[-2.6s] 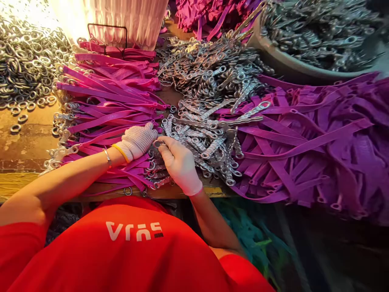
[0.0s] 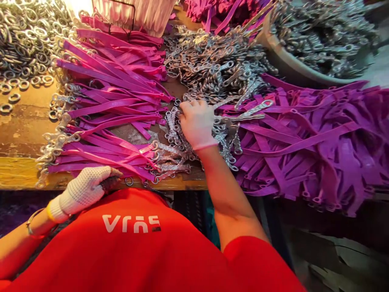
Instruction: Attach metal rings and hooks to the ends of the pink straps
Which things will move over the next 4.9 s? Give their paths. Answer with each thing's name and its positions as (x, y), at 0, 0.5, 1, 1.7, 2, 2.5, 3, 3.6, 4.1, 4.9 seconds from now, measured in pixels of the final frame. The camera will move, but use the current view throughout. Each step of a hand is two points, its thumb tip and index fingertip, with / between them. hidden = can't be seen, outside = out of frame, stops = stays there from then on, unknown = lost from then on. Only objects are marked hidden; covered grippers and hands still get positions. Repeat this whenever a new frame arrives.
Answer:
handful of metal rings: hidden hidden hidden (128, 193) (131, 182) (133, 154) hidden hidden hidden hidden
pink strap with clasp: hidden hidden hidden hidden hidden hidden (112, 104) (98, 129) (97, 137) (107, 139)
embossed metal hook tag: (176, 122) (169, 136) (153, 165) (153, 154) (153, 150) (152, 144) (175, 130) hidden hidden (164, 149)
left hand: (114, 182)/(123, 179) (119, 192)/(127, 186) unknown
right hand: (181, 114)/(179, 113) (167, 129)/(163, 122) (150, 178)/(142, 171) (147, 183)/(150, 164) (154, 164)/(148, 156) (153, 146)/(151, 144) (173, 134)/(168, 128) (145, 150)/(142, 147) (144, 155)/(140, 138) (147, 171)/(153, 171)

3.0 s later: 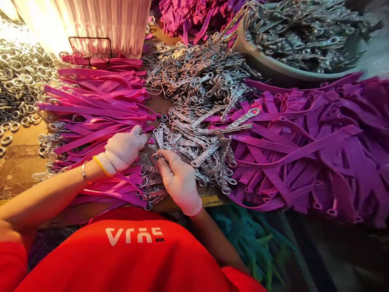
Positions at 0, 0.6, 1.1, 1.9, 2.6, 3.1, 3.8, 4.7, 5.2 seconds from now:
handful of metal rings: hidden hidden hidden hidden (113, 183) (108, 195) (102, 204) hidden hidden
pink strap with clasp: (97, 136) (82, 168) (84, 173) (96, 171) hidden hidden hidden hidden hidden
embossed metal hook tag: (159, 158) hidden hidden (153, 175) (151, 176) hidden hidden hidden hidden
embossed metal hook tag: hidden hidden hidden hidden hidden (161, 150) hidden hidden (149, 162)
metal ring: hidden hidden hidden hidden hidden (121, 178) (114, 186) (126, 180) (149, 157)
left hand: (142, 144)/(146, 141) (120, 183)/(119, 190) (124, 184)/(125, 189) (122, 195)/(133, 197) (118, 166)/(122, 165) (114, 176)/(120, 168) (115, 191)/(124, 174) (124, 186)/(122, 188) (137, 156)/(139, 158)
right hand: (159, 160)/(154, 153) (133, 180)/(130, 176) (132, 185)/(127, 168) (140, 199)/(146, 197) (158, 137)/(161, 132) (162, 131)/(159, 128) (120, 190)/(108, 185) (131, 182)/(123, 176) (150, 163)/(146, 159)

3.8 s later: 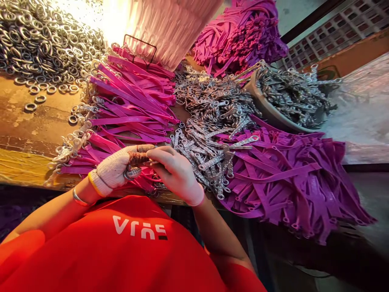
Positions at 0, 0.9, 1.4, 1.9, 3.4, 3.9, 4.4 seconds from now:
handful of metal rings: (132, 171) hidden hidden hidden hidden (140, 155) (133, 162)
embossed metal hook tag: hidden hidden (179, 147) (179, 150) (161, 158) (180, 165) hidden
embossed metal hook tag: hidden hidden hidden hidden hidden (197, 125) (160, 149)
metal ring: (148, 158) (153, 158) (176, 145) (174, 149) hidden hidden hidden
left hand: (150, 161)/(156, 151) (153, 162)/(148, 164) (163, 143)/(163, 145) unknown
right hand: (152, 162)/(143, 156) (157, 162)/(149, 156) (178, 150)/(171, 147) (177, 153)/(172, 144) (148, 170)/(152, 169) (206, 134)/(203, 132) (153, 153)/(153, 141)

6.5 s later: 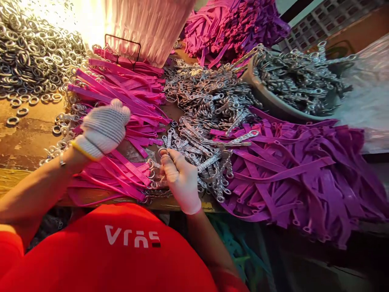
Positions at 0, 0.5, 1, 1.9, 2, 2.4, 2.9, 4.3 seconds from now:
handful of metal rings: (126, 176) (121, 179) (116, 183) hidden hidden hidden (117, 177) hidden
pink strap with clasp: hidden (99, 144) (99, 145) (108, 149) (108, 148) (109, 151) (108, 147) hidden
embossed metal hook tag: (165, 154) (155, 161) (143, 169) (150, 168) (150, 168) (153, 168) (168, 173) hidden
embossed metal hook tag: hidden hidden hidden hidden hidden hidden (178, 153) (134, 182)
metal ring: (163, 152) (152, 162) (138, 169) (143, 171) (143, 173) hidden hidden hidden
left hand: (122, 118)/(122, 118) (119, 166)/(131, 159) (134, 161)/(132, 168) (137, 176)/(137, 180) (139, 176)/(137, 180) (126, 184)/(134, 186) (133, 163)/(135, 156) (135, 179)/(139, 169)
right hand: (164, 156)/(157, 152) (150, 165)/(141, 167) (143, 172)/(136, 162) (144, 176)/(141, 163) (143, 178)/(142, 164) (139, 187)/(144, 182) (178, 152)/(179, 151) (131, 186)/(121, 180)

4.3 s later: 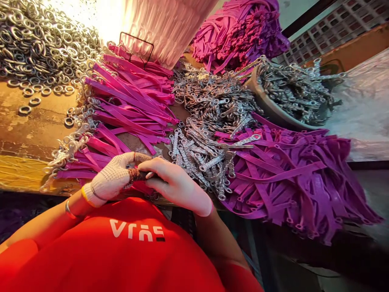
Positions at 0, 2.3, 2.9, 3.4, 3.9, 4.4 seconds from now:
pink strap with clasp: hidden (131, 116) (121, 134) (121, 140) stops
embossed metal hook tag: (150, 174) (180, 157) hidden hidden (157, 162) (157, 162)
left hand: (151, 171)/(152, 163) (161, 140)/(163, 138) (153, 158)/(142, 167) (146, 167)/(145, 173) (140, 169)/(138, 176) (143, 166)/(143, 169)
right hand: (145, 179)/(137, 172) (174, 161)/(170, 152) (154, 164)/(149, 156) (151, 165)/(148, 154) (145, 172)/(145, 167) (146, 167)/(147, 157)

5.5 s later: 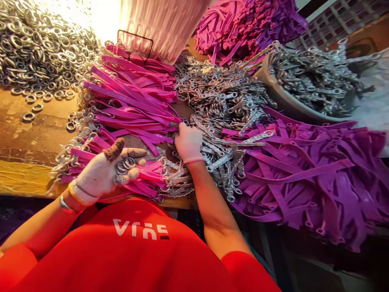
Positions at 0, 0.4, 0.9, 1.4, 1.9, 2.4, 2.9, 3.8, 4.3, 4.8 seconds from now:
handful of metal rings: (125, 169) (122, 180) (134, 184) hidden hidden hidden hidden hidden hidden (129, 175)
pink strap with clasp: hidden hidden hidden hidden (141, 136) (146, 138) (132, 143) (133, 144) (130, 151) hidden
embossed metal hook tag: (179, 134) (178, 146) (176, 147) (173, 150) (169, 152) (166, 158) (165, 160) (163, 162) (173, 164) hidden
left hand: (128, 142)/(143, 154) (140, 161)/(139, 159) (148, 166)/(151, 165) (151, 162)/(145, 169) (149, 117)/(154, 117) (157, 130)/(155, 134) (153, 167)/(143, 178) (144, 173)/(143, 179) (80, 152)/(95, 144) (138, 159)/(146, 157)
right hand: (178, 133)/(180, 130) (187, 134)/(184, 130) (152, 168)/(142, 160) (151, 164)/(148, 163) (168, 157)/(164, 152) (168, 162)/(162, 151) (157, 168)/(152, 158) (150, 177)/(154, 171) (164, 184)/(173, 184) (175, 141)/(175, 133)

